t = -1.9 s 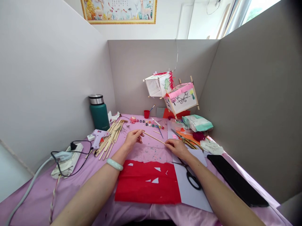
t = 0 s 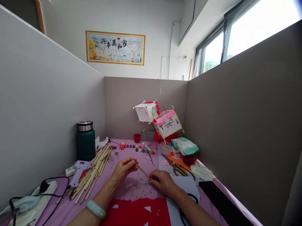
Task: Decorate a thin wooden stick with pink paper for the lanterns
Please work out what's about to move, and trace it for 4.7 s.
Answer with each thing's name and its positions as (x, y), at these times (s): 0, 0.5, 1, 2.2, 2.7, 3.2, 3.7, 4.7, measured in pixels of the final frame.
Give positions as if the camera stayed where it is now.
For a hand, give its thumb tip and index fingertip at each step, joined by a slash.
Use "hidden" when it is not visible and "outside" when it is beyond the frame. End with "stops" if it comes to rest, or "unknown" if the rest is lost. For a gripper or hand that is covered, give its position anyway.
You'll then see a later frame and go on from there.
thin wooden stick: (143, 171) (142, 169) (150, 164) (149, 164) (142, 169) (142, 170) (139, 170) (141, 168)
left hand: (135, 161)/(136, 161) (136, 162)/(138, 160) (138, 165)/(141, 163) (141, 170)/(143, 166) (137, 163)/(140, 159) (134, 159)/(136, 159) (128, 156)/(127, 158) (136, 161)/(138, 156)
right hand: (151, 181)/(149, 181) (151, 179)/(149, 180) (151, 178)/(150, 178) (151, 179)/(150, 181) (150, 181)/(151, 183) (148, 181)/(148, 182) (150, 174)/(145, 179) (148, 179)/(147, 181)

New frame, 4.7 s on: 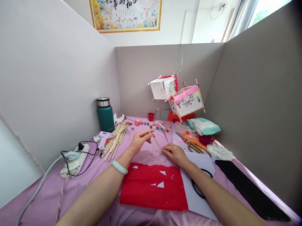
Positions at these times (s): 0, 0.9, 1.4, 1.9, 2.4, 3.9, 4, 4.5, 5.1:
thin wooden stick: (157, 141) (148, 141) (162, 128) (159, 129) (156, 130) stops
gold-handled scissors: (190, 143) (189, 143) (196, 122) (174, 139) (171, 139) (171, 141) stops
left hand: (152, 135)/(154, 131) (150, 130)/(155, 128) (162, 124)/(164, 126) (161, 131)/(162, 130) (160, 132)/(161, 133) (159, 133)/(160, 136) (159, 133)/(160, 135) (159, 132)/(161, 137) (158, 131)/(158, 137)
right hand: (163, 151)/(161, 152) (193, 147)/(193, 144) (194, 130)/(195, 122) (171, 147)/(172, 133) (169, 150)/(170, 136) (167, 151)/(169, 138) (167, 150)/(168, 139) (168, 149)/(171, 137) (168, 150)/(170, 137)

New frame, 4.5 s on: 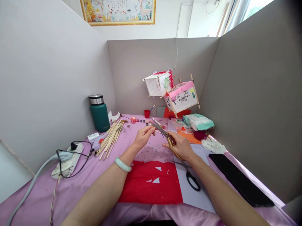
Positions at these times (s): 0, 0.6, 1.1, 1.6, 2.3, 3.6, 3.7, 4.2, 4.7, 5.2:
right hand: (164, 145)/(166, 134) (164, 146)/(166, 134) (162, 147)/(165, 135) (162, 145)/(164, 137) (161, 146)/(164, 136) (161, 146)/(164, 138) (162, 145)/(164, 139) (163, 143)/(165, 138) (161, 146)/(164, 136) (162, 146)/(164, 140)

